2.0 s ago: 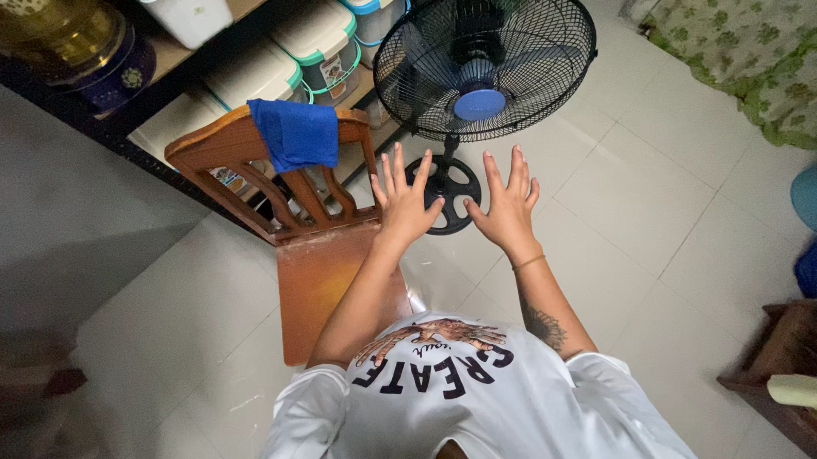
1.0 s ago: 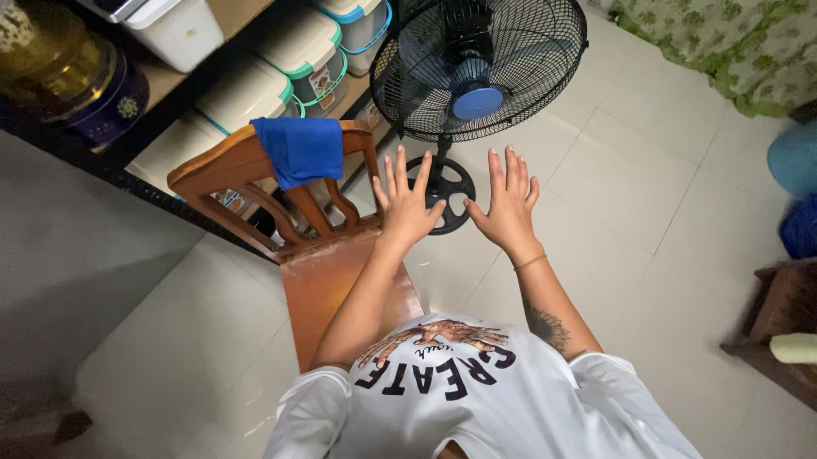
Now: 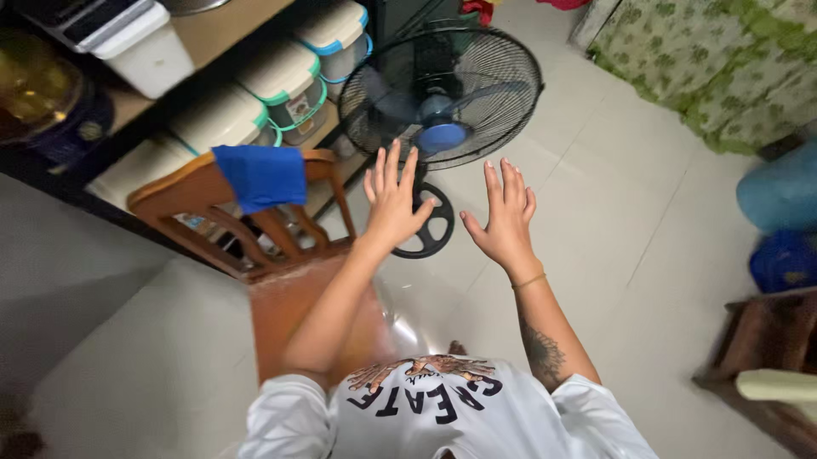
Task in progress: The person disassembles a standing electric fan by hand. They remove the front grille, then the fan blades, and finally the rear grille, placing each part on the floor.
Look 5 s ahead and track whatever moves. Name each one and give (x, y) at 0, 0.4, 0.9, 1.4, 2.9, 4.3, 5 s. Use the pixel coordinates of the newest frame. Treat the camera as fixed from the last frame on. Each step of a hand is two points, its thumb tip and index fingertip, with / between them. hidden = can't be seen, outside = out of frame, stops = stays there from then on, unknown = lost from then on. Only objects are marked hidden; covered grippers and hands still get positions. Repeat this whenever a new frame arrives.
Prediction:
black wire front grille with blue cap: (442, 120) (442, 120) (442, 120) (442, 120) (431, 141) (434, 139) (438, 143)
black standing electric fan: (437, 102) (437, 102) (437, 102) (437, 102) (426, 121) stops
left hand: (434, 202)/(412, 147) (495, 153)/(469, 110) (479, 153)/(454, 115) (473, 161)/(455, 119) (492, 135)/(487, 62) (501, 130)/(493, 58) (505, 131)/(491, 62)
right hand: (462, 216)/(488, 164) (530, 213)/(541, 160) (509, 184)/(525, 138) (493, 144)/(515, 99) (542, 117)/(535, 121) (542, 122)/(544, 115) (552, 118)/(548, 112)

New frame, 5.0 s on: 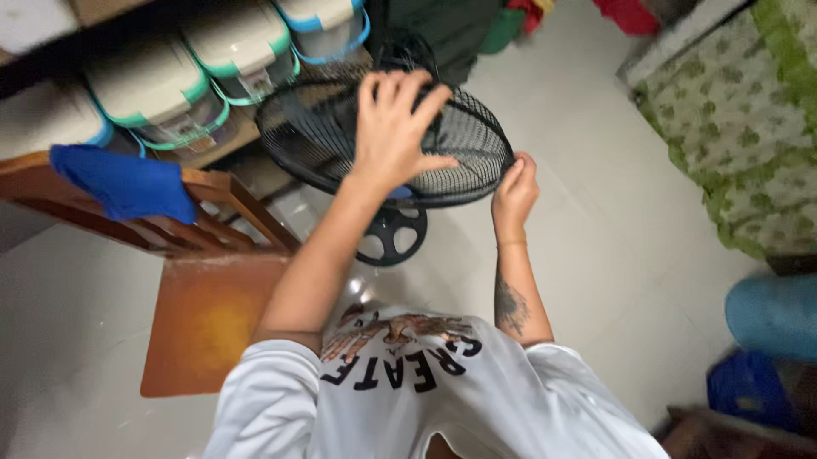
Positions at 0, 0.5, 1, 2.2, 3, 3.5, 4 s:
black wire front grille with blue cap: (388, 159) (381, 155) (380, 157) (373, 170) (374, 162) (388, 153) (409, 148)
black standing electric fan: (393, 130) (386, 127) (384, 127) (376, 145) (375, 134) (387, 127) (400, 127)
left hand: (452, 168)/(444, 89) (414, 135)/(389, 86) (391, 138)/(355, 94) (371, 145)/(336, 103) (345, 141)/(313, 109) (254, 100)/(269, 93) (282, 132)/(294, 124)
right hand: (519, 160)/(518, 153) (514, 163)/(510, 160) (513, 166)/(510, 159) (407, 85)/(406, 80) (375, 81)/(404, 67) (367, 102)/(383, 60) (429, 68)/(453, 58)

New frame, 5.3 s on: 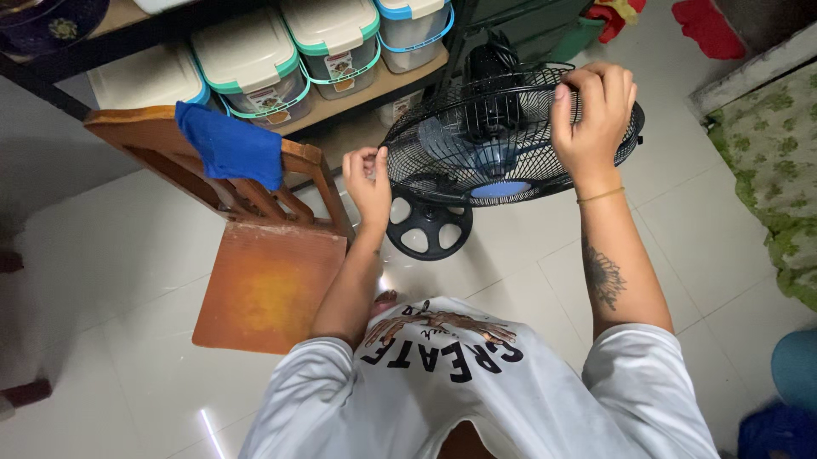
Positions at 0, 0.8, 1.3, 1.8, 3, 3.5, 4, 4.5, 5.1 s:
black wire front grille with blue cap: (506, 156) (500, 153) (490, 151) (489, 154) stops
black standing electric fan: (494, 138) (489, 136) (483, 132) (483, 137) (476, 140) stops
left hand: (383, 151)/(377, 155) (376, 135)/(382, 147) (371, 128)/(370, 126) (380, 145)/(372, 137) (402, 186)/(403, 176) (406, 187)/(413, 180) (407, 193)/(404, 191) (403, 185)/(401, 182) (399, 194)/(398, 191)
right hand: (558, 88)/(567, 82) (538, 76)/(560, 82) (537, 69)/(563, 83) (541, 80)/(559, 85) (486, 96)/(495, 89) (483, 91)/(496, 77) (484, 89)/(496, 78) (497, 85)/(508, 95) (503, 86)/(518, 101)

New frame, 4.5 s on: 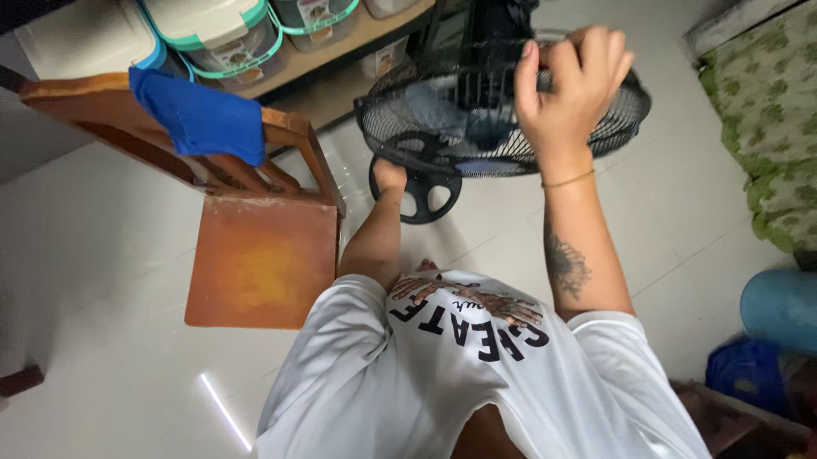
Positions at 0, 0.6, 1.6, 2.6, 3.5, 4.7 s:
black wire front grille with blue cap: (497, 126) (502, 128) (505, 131) (551, 132) (532, 135) (534, 134)
black standing electric fan: (488, 107) (492, 108) (496, 109) (557, 109) (532, 110) (535, 107)
left hand: (397, 152)/(395, 148) (393, 162)/(391, 159) (392, 141)/(407, 143) (567, 73)/(564, 33) (604, 89)/(582, 44) (603, 87)/(584, 40)
right hand: (532, 47)/(545, 61) (539, 48)/(557, 67) (540, 50)/(554, 62) (731, 115)/(729, 98) (541, 145)/(537, 158) (543, 148)/(542, 158)

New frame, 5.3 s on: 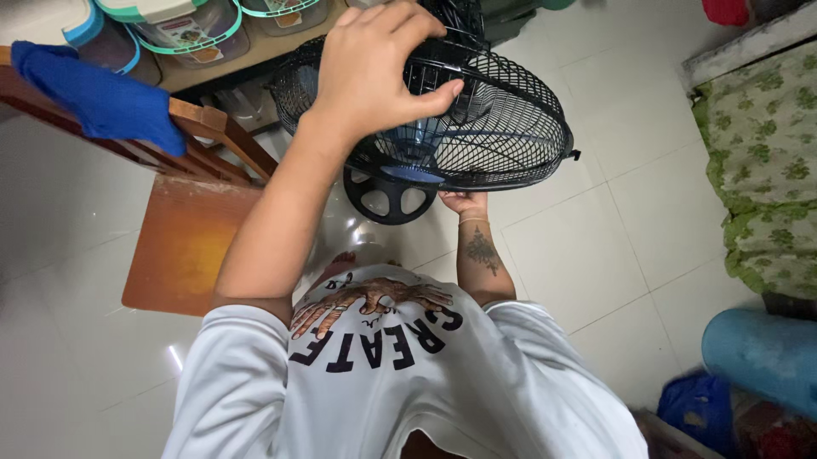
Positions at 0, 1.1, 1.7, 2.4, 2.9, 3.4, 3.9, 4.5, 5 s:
black wire front grille with blue cap: (420, 134) (417, 131) (419, 134) (415, 130) (412, 126) (412, 128) (415, 129) (413, 139) (405, 147)
black standing electric fan: (423, 106) (421, 103) (423, 105) (421, 103) (419, 101) (419, 104) (424, 107) (416, 116) (409, 118)
left hand: (450, 89)/(432, 39) (454, 128)/(448, 43) (444, 143)/(454, 53) (430, 127)/(441, 37) (428, 126)/(442, 43) (429, 132)/(441, 52) (439, 128)/(450, 47) (256, 84)/(238, 57) (248, 103)/(262, 98)
right hand: (467, 143)/(461, 148) (472, 149)/(463, 158) (474, 140)/(461, 144) (476, 145)/(454, 145) (466, 153)/(457, 148) (468, 145)/(458, 143) (488, 156)/(462, 148) (579, 183)/(576, 160) (560, 168)/(547, 151)

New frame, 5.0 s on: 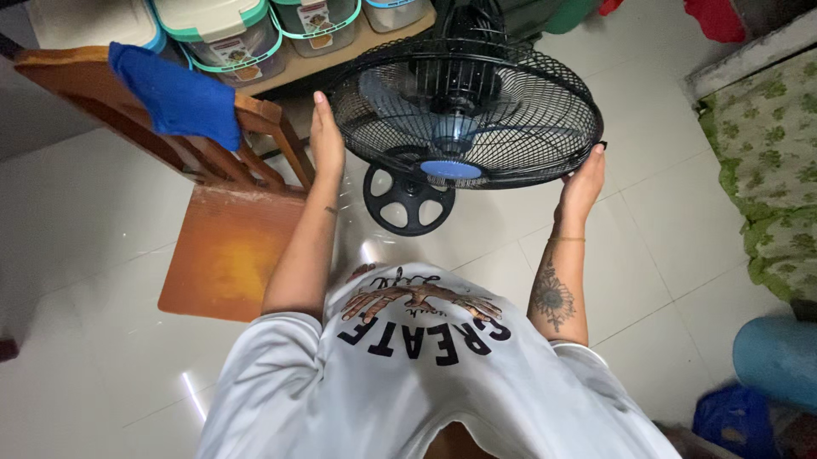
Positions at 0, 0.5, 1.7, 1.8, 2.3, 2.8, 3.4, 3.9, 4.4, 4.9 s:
black wire front grille with blue cap: (457, 133) (459, 135) (452, 128) (455, 138) (437, 202) (371, 253) (279, 299) (223, 293) (215, 285) (213, 272)
left hand: (318, 97)/(323, 98) (322, 94)/(332, 110) (293, 67)/(302, 77) (295, 83)/(307, 88) (294, 150)/(307, 180) (317, 215)/(315, 238) (157, 313)/(183, 325) (166, 362)/(137, 362) (178, 360)/(152, 349) (169, 333)/(145, 332)
right hand: (603, 145)/(587, 134) (613, 145)/(584, 150) (616, 149)/(606, 135) (624, 152)/(602, 147) (579, 188)/(558, 188) (473, 233)/(465, 228) (387, 252)/(375, 238) (304, 275)/(290, 247) (286, 264)/(280, 250) (310, 270)/(306, 270)

